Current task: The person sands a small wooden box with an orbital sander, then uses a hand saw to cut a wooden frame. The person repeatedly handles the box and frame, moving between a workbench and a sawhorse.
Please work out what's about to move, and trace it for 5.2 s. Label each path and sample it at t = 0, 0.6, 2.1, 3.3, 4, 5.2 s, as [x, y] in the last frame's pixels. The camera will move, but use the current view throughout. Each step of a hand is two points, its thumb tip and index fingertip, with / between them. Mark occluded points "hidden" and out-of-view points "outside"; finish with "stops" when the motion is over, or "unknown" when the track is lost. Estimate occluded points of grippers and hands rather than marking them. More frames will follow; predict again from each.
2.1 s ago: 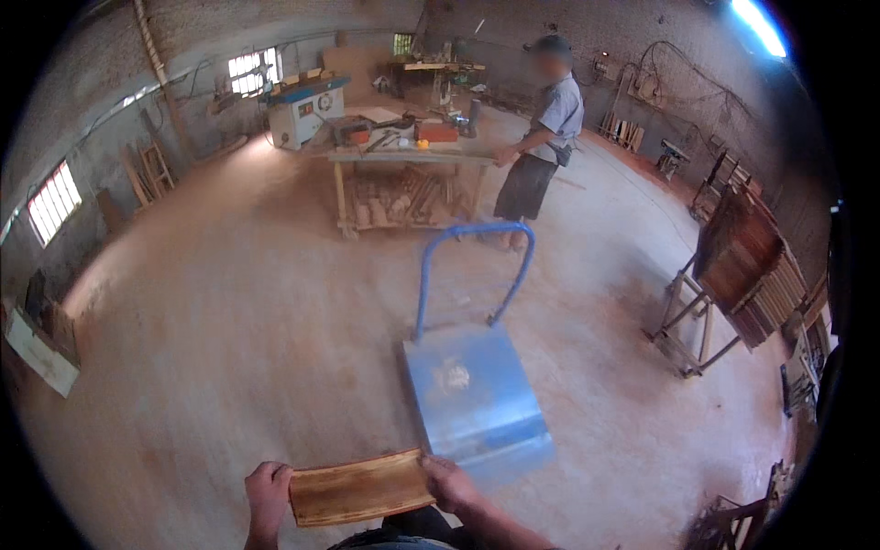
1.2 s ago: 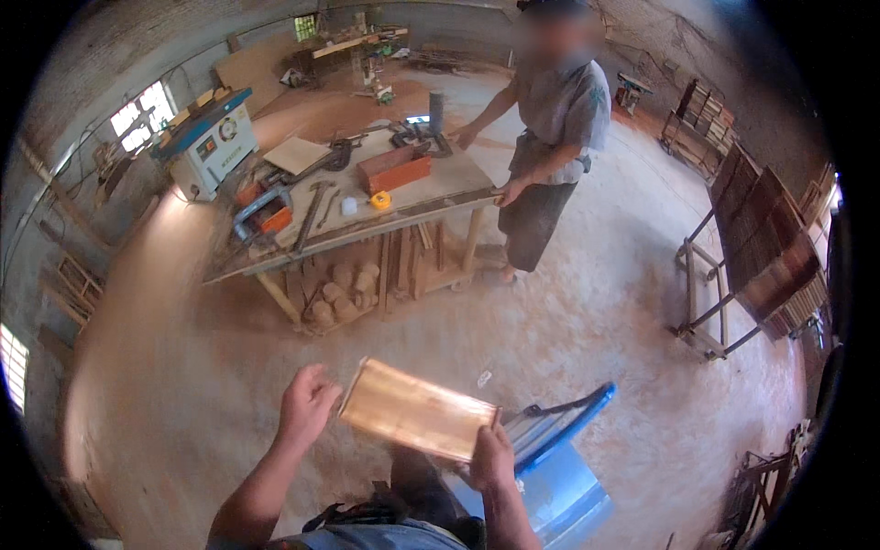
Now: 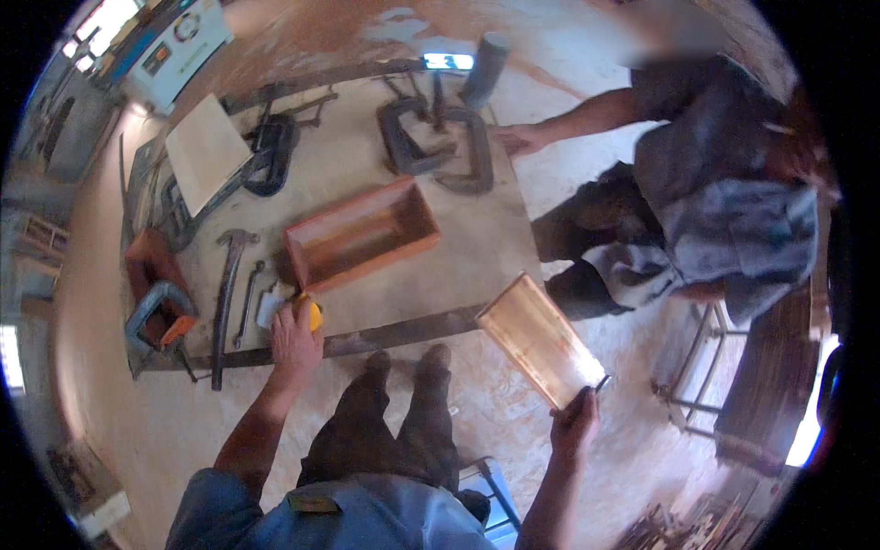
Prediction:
light wooden sliding lid panel: [542, 341] [575, 294] [537, 319] [453, 273] stops
reddish wooden box with oval slot: [360, 234] [390, 240] [457, 269] [459, 265] [457, 260] [471, 258]
left hand: [321, 330]/[311, 300] [316, 263]/[306, 256] [370, 246]/[360, 235] [365, 228]/[364, 231] [374, 235]/[365, 234] [384, 217]/[382, 210]
right hand: [594, 391]/[583, 388] [628, 323]/[618, 320] [595, 330]/[585, 323] [521, 304]/[515, 303] [513, 305]/[511, 302] [510, 301]/[512, 290]

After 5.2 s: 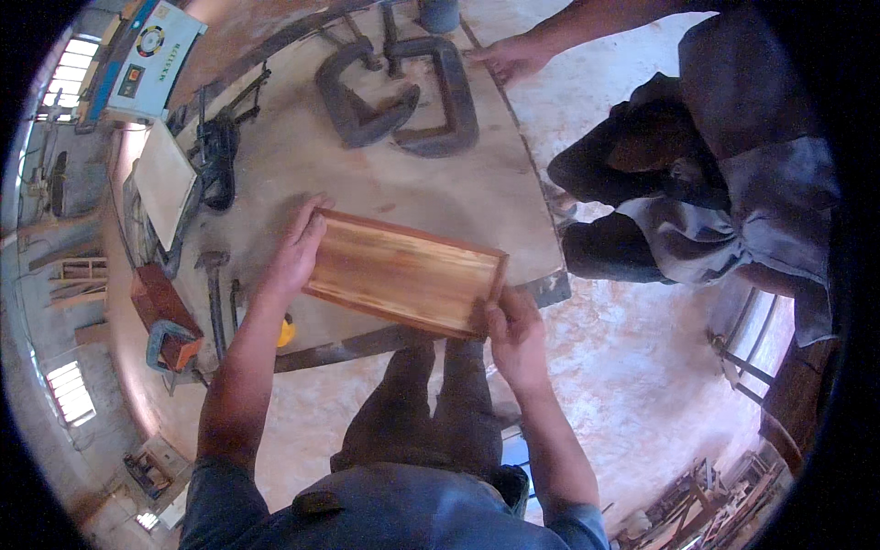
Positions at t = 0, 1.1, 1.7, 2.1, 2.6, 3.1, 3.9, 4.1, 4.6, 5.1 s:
left hand: [316, 216]/[321, 202] [311, 216]/[331, 203] [312, 218]/[331, 205] [305, 228]/[321, 221] [299, 233]/[310, 220] [298, 230]/[309, 216] [302, 234]/[312, 219] [304, 238]/[310, 223] [297, 280]/[302, 268] [306, 281]/[308, 266]
right hand: [490, 304]/[496, 285] [500, 305]/[495, 289] [501, 302]/[496, 289] [501, 305]/[496, 296] [498, 304]/[494, 299] [491, 344]/[486, 337] [492, 355]/[490, 352] [496, 348]/[493, 344] [489, 316]/[497, 301] [480, 310]/[492, 295]

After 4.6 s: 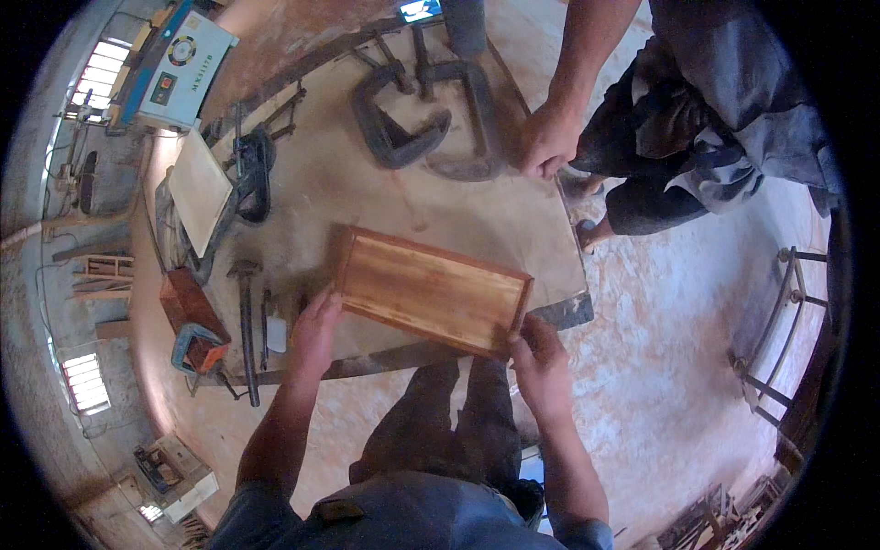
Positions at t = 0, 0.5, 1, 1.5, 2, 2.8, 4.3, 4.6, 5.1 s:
light wooden sliding lid panel: [432, 291] [432, 289] [587, 340] [604, 516] [676, 505] [654, 545] outside outside outside
reddish wooden box with oval slot: [432, 291] [433, 286] [434, 273] [454, 289] [454, 289] hidden hidden hidden hidden
left hand: [331, 295]/[336, 284] [340, 296]/[342, 282] [339, 287]/[341, 272] [643, 487]/[680, 464] [711, 469]/[714, 455] [681, 538]/[680, 535] outside outside outside
right hand: [514, 338]/[523, 323] [507, 332]/[518, 317] [647, 372]/[635, 368] [651, 490]/[659, 462] [666, 525]/[668, 511] outside/[638, 548] outside outside outside

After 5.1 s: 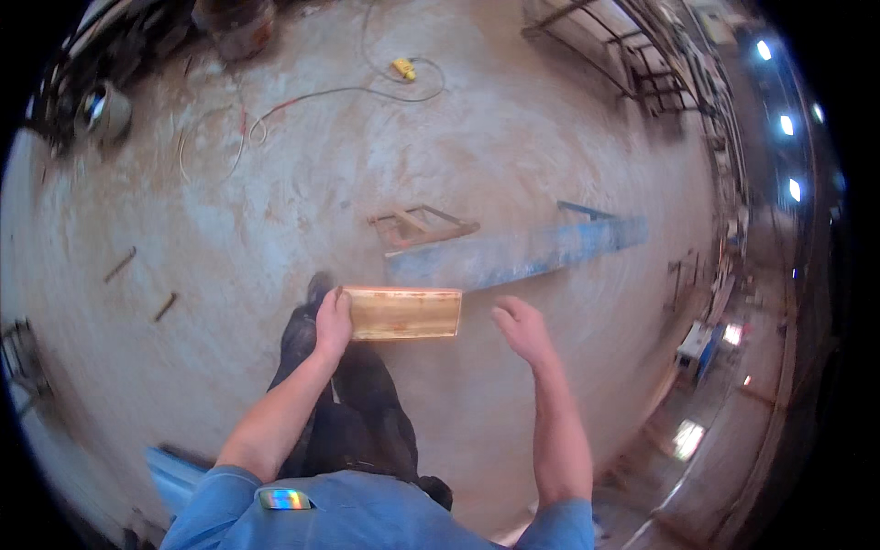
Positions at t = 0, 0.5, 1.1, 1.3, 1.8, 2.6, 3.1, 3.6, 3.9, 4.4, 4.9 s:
light wooden sliding lid panel: [400, 312] [439, 275] [438, 265] [437, 265] [436, 267] [435, 270] stops
wooden frame saw with red cord: [421, 227] [428, 233] [433, 179] [448, 164] [437, 223] [438, 235] [433, 238] [428, 240] [425, 241] stops
left hand: [343, 295]/[343, 289] [390, 278]/[386, 277] [391, 270]/[382, 267] [393, 269]/[382, 263] [394, 272]/[387, 267] stops
right hand: [498, 311]/[500, 306] [455, 236]/[460, 234] [454, 192]/[464, 196] [489, 202]/[490, 209] [488, 270]/[480, 274] [488, 279]/[478, 282] [487, 284]/[476, 284] [482, 285]/[474, 284] [479, 285]/[473, 289] [474, 284]/[470, 290] [472, 285]/[467, 288]

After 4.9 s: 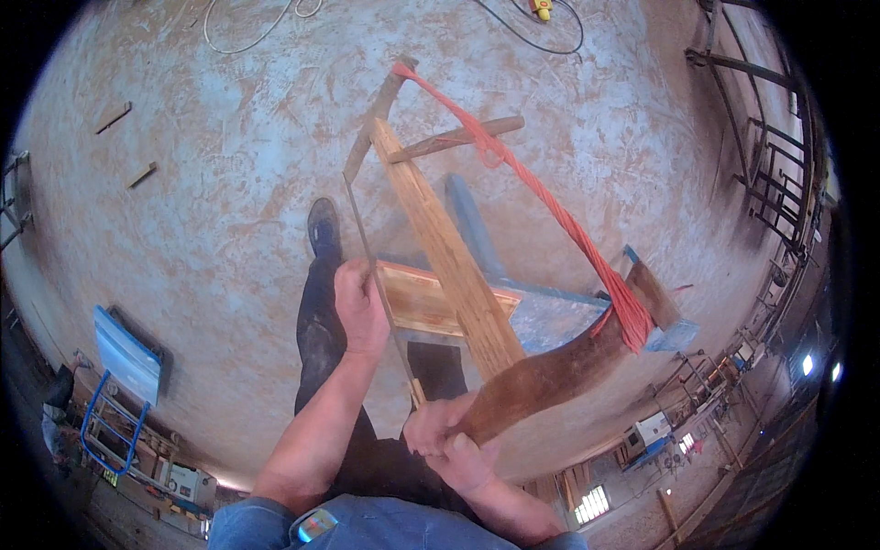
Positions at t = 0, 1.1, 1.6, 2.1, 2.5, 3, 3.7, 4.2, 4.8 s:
wooden frame saw with red cord: [443, 241] [441, 237] [442, 236] [445, 240] [447, 240] [445, 230] [446, 225] [443, 221] [441, 218]
right hand: [452, 442]/[448, 421] [446, 437]/[443, 418] [435, 426]/[440, 409] [434, 433]/[441, 416] [438, 431]/[440, 417] [437, 409]/[438, 403] [435, 388]/[440, 390] [431, 383]/[432, 379] [424, 368]/[425, 364]

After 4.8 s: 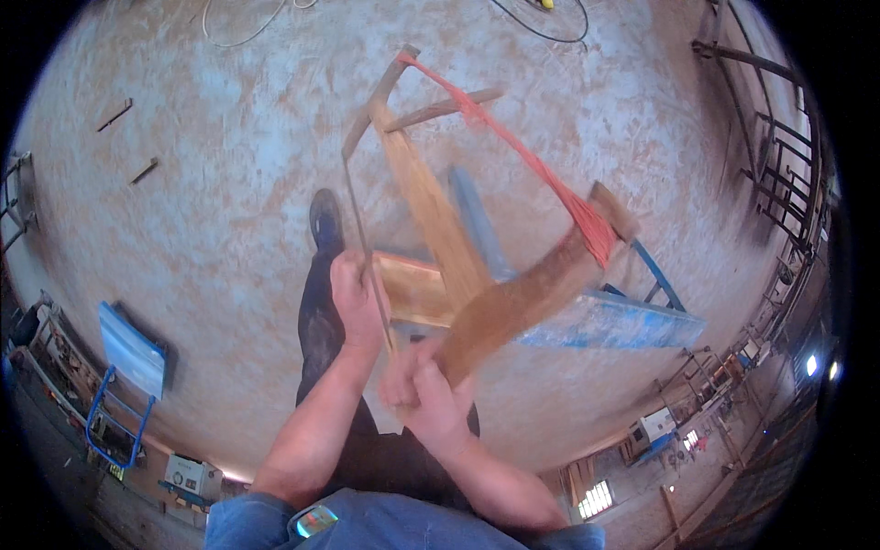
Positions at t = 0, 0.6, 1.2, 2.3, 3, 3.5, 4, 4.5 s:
wooden frame saw with red cord: [430, 206] [427, 206] [421, 202] [421, 203] [417, 200] [431, 156] [422, 185] [423, 196]
right hand: [413, 361]/[413, 357] [411, 351]/[407, 369] [407, 337]/[402, 356] [404, 336]/[401, 363] [398, 338]/[393, 354] [425, 321]/[418, 326] [415, 350]/[415, 345] [420, 343]/[413, 348]

